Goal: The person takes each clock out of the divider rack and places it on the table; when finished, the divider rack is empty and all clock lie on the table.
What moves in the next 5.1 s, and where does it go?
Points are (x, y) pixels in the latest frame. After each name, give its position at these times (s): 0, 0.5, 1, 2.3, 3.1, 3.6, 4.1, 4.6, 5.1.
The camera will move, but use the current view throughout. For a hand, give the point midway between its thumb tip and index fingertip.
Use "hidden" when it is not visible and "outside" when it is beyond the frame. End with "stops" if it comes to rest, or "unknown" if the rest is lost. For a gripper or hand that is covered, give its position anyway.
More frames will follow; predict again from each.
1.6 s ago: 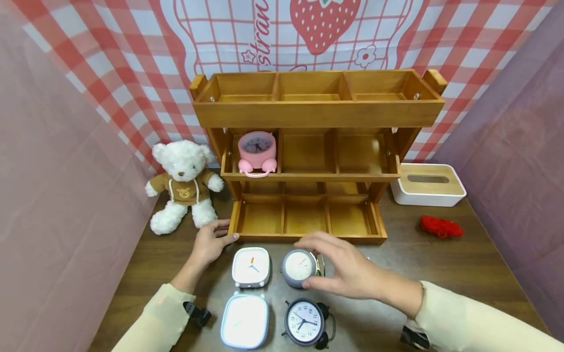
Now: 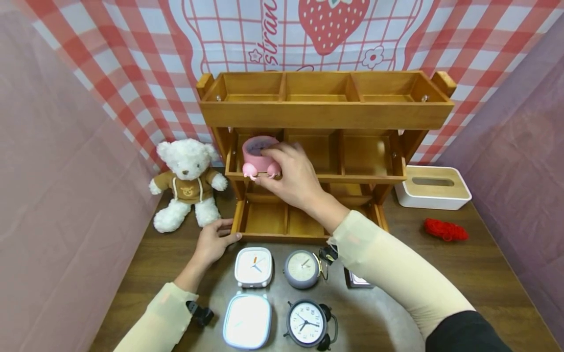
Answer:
pink twin-bell alarm clock: (261, 155) (259, 162) (254, 164) (248, 169) (291, 189) (351, 243) (380, 290) (375, 318) (372, 321)
right hand: (258, 167) (257, 175) (257, 177) (251, 171) (297, 192) (356, 243) (384, 289) (380, 316) (378, 320)

